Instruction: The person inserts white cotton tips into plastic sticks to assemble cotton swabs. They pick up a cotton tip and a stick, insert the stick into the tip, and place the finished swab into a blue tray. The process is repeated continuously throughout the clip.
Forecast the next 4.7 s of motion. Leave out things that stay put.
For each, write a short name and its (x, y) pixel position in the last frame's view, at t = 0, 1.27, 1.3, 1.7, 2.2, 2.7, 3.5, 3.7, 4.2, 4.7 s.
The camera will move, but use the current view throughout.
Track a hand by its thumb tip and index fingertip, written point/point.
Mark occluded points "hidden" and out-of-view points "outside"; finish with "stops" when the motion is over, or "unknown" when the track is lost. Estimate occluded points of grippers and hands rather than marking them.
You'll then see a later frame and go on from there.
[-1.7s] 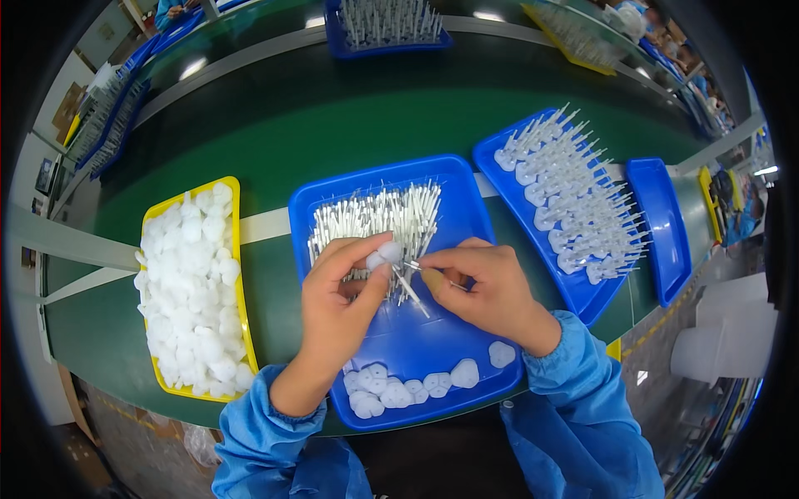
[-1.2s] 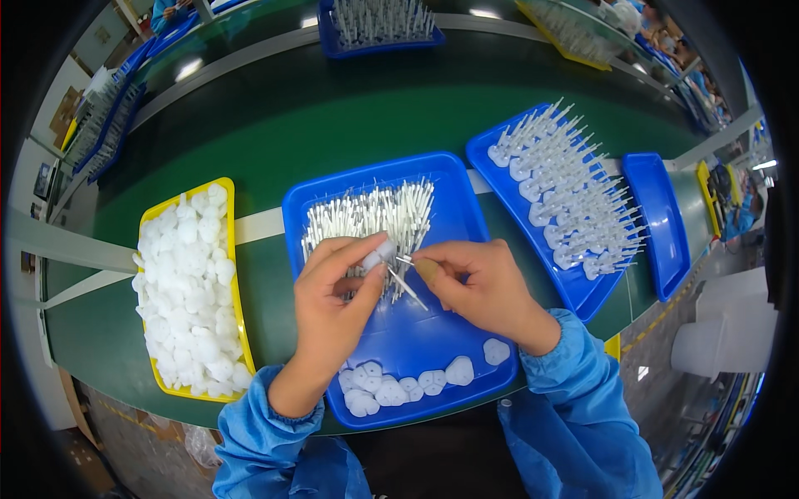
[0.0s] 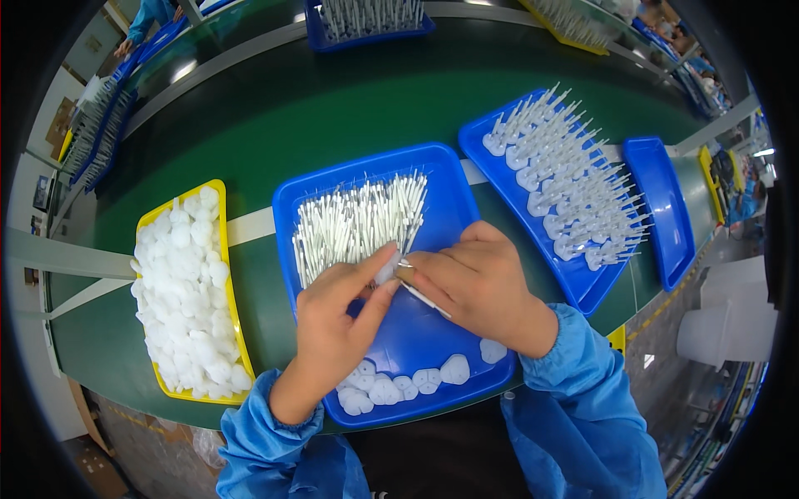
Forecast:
white plastic lobed base: (387, 268) (399, 270) (399, 270) (381, 269) (361, 251) (381, 261) (369, 249) (364, 247) (385, 261) (388, 268)
white stick with metal tip: (412, 267) hidden hidden (407, 288) hidden hidden hidden hidden hidden hidden
left hand: (390, 288)/(390, 245) (393, 297)/(401, 239) (393, 298)/(402, 240) (386, 288)/(388, 245) (353, 258)/(354, 220) (378, 280)/(382, 232) (362, 271)/(360, 227) (357, 270)/(360, 230) (375, 280)/(384, 243) (378, 288)/(385, 250)
right hand: (413, 279)/(412, 264) (440, 304)/(411, 281) (441, 305)/(412, 282) (460, 265)/(448, 246) (429, 254)/(416, 247) (427, 261)/(432, 241) (414, 278)/(405, 258) (416, 276)/(408, 258) (405, 275)/(410, 270) (409, 272)/(409, 266)

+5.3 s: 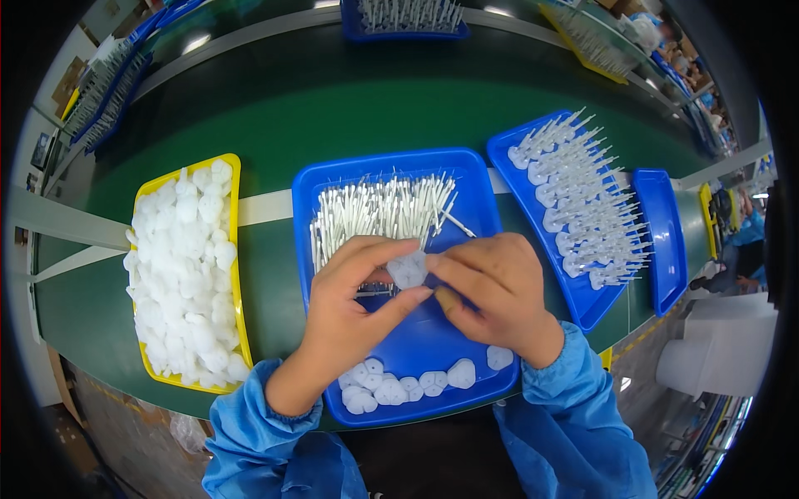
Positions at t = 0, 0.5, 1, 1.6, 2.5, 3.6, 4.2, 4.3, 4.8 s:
white plastic lobed base: (407, 268) (413, 270) (426, 278) (457, 317) (586, 290) (603, 286) (610, 291) (610, 291) hidden
white plastic lobed base: (499, 358) (499, 358) (499, 358) (499, 358) (499, 358) (499, 358) (471, 336) (434, 298) (390, 260)
white stick with metal tip: (459, 225) (459, 225) (459, 225) (459, 225) (459, 225) (459, 225) (444, 216) (465, 227) (429, 272)
left hand: (419, 291)/(414, 241) (422, 298)/(418, 239) (430, 308)/(431, 244) (414, 330)/(451, 291) (426, 324)/(449, 305) (459, 337)/(476, 318) (452, 335)/(468, 314) (418, 301)/(441, 275) (387, 275)/(381, 232)
right hand: (441, 289)/(430, 264) (453, 291)/(434, 277) (463, 280)/(464, 258) (469, 326)/(466, 312) (582, 304)/(588, 300) (599, 304)/(602, 301) (460, 235)/(455, 214) (466, 235)/(466, 217) (422, 282)/(418, 256)

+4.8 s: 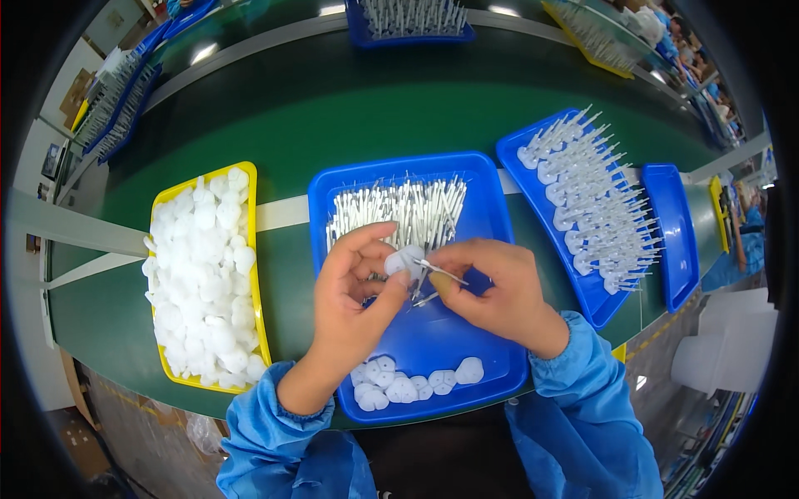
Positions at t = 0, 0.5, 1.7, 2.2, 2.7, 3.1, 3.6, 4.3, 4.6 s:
white plastic lobed base: (404, 261) (401, 252) (408, 265) (411, 269) (424, 281) (395, 256) (398, 258) (396, 256) (405, 263)
white stick with metal tip: (442, 272) (442, 271) hidden hidden hidden (416, 298) (427, 302) (420, 293) (426, 297)
white stick with metal tip: hidden hidden hidden hidden hidden (468, 283) (448, 276) stops
left hand: (401, 276)/(395, 234) (399, 269)/(403, 234) (416, 287)/(408, 243) (419, 289)/(414, 243) (423, 296)/(430, 255) (398, 270)/(400, 230) (398, 275)/(400, 236) (395, 271)/(398, 235) (401, 276)/(410, 241)
right hand: (436, 282)/(432, 257) (431, 275)/(432, 257) (445, 278)/(436, 250) (443, 294)/(423, 269) (466, 281)/(451, 254) (471, 291)/(468, 282) (448, 284)/(441, 271) (450, 280)/(442, 267) (436, 284)/(440, 273)

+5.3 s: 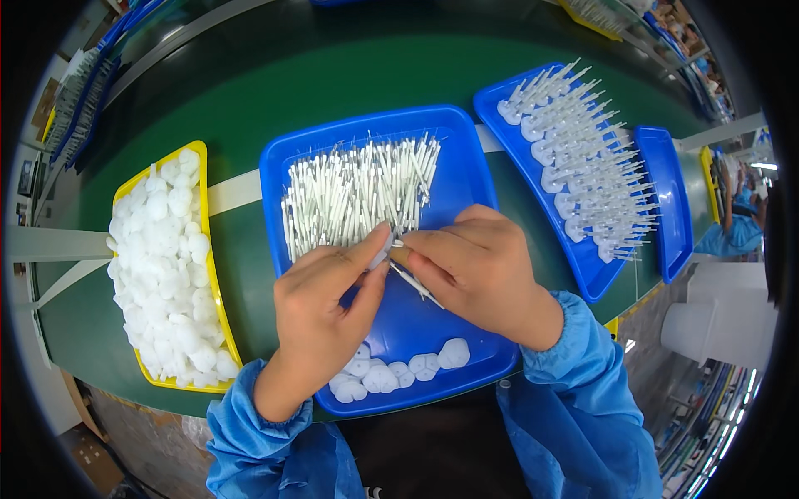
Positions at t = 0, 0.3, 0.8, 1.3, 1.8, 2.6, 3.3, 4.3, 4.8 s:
white plastic lobed base: (381, 251) (386, 244) (391, 255) (388, 247) (352, 224) (362, 232) (383, 244) (390, 246) (387, 250)
white stick with metal tip: (417, 286) (425, 283) (400, 282) (373, 281) (345, 279) (389, 279) hidden hidden hidden
white stick with metal tip: (407, 246) (411, 241) (397, 250) (383, 261) (368, 271) (399, 269) hidden hidden hidden
white stick with metal tip: hidden hidden hidden hidden (443, 252) (416, 254) (419, 252) (413, 247) hidden
left hand: (377, 268)/(385, 225) (391, 273)/(387, 221) (394, 282)/(396, 222) (386, 274)/(392, 219) (342, 240)/(351, 189) (360, 259)/(365, 203) (364, 268)/(382, 227) (395, 272)/(385, 221) (397, 276)/(382, 222)
right hand: (410, 258)/(411, 248) (408, 258)/(413, 246) (430, 276)/(409, 244) (456, 292)/(438, 280) (438, 259)/(433, 255) (415, 263)/(407, 245) (406, 261)/(414, 254) (423, 255)/(421, 235) (437, 269)/(409, 244)

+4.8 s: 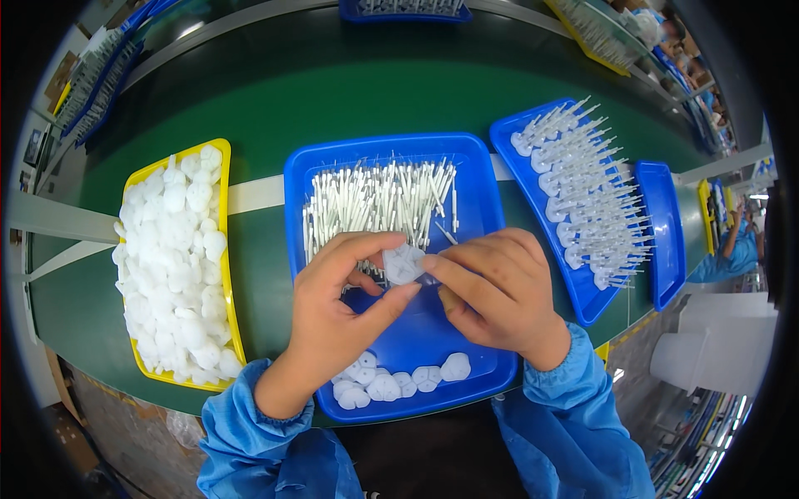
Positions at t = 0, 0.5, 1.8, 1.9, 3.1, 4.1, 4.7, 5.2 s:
white plastic lobed base: (403, 264) (416, 274) (435, 313) (433, 312) hidden hidden hidden hidden
white plastic lobed base: (456, 367) (456, 367) (456, 367) (456, 367) (439, 356) (376, 235) (377, 237) (394, 249)
white stick with metal tip: (447, 235) (447, 235) (447, 235) (447, 235) (444, 229) (427, 258) (419, 256) (425, 257)
left hand: (409, 290)/(401, 238) (411, 299)/(421, 249) (420, 306)/(431, 295) (416, 306)/(429, 294) (426, 362)/(440, 347) (375, 254)/(376, 209) (377, 252)/(382, 218) (388, 267)/(397, 229)
right hand: (447, 286)/(426, 261) (459, 307)/(445, 279) (456, 315)/(453, 304) (455, 314)/(451, 303) (461, 262)/(454, 241) (423, 270)/(417, 247) (423, 273)/(418, 259) (416, 269)/(428, 263)

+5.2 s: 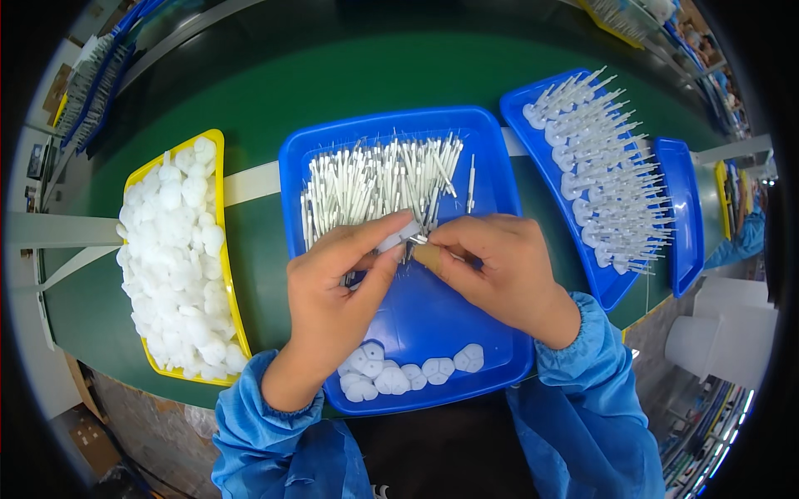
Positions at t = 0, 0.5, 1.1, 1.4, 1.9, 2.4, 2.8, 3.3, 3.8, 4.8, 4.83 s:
white plastic lobed base: (397, 235) (399, 247) (409, 250) (409, 254) (424, 262) (307, 205) (379, 239) (381, 233) (399, 245) (395, 251) (395, 252)
white stick with metal tip: (431, 243) (426, 239) hidden hidden hidden (330, 255) (417, 289) (410, 281) (433, 279) hidden hidden
white stick with metal tip: hidden hidden (362, 282) (362, 282) (356, 292) (350, 300) (424, 246) (436, 257) (441, 251) hidden hidden
left hand: (393, 254)/(401, 212) (395, 265)/(403, 220) (417, 280)/(408, 222) (413, 280)/(411, 228) (421, 287)/(432, 232) (300, 208)/(295, 168) (384, 253)/(388, 210) (381, 252)/(386, 211) (389, 262)/(408, 221) (411, 273)/(397, 217) (412, 275)/(399, 219)
right hand: (422, 255)/(435, 248) (425, 250)/(435, 243) (447, 270)/(437, 241) (448, 282)/(429, 256) (465, 263)/(446, 228) (393, 312)/(375, 301) (434, 254)/(414, 233) (433, 265)/(423, 240) (424, 257)/(432, 248) (434, 263)/(425, 240) (436, 265)/(424, 242)

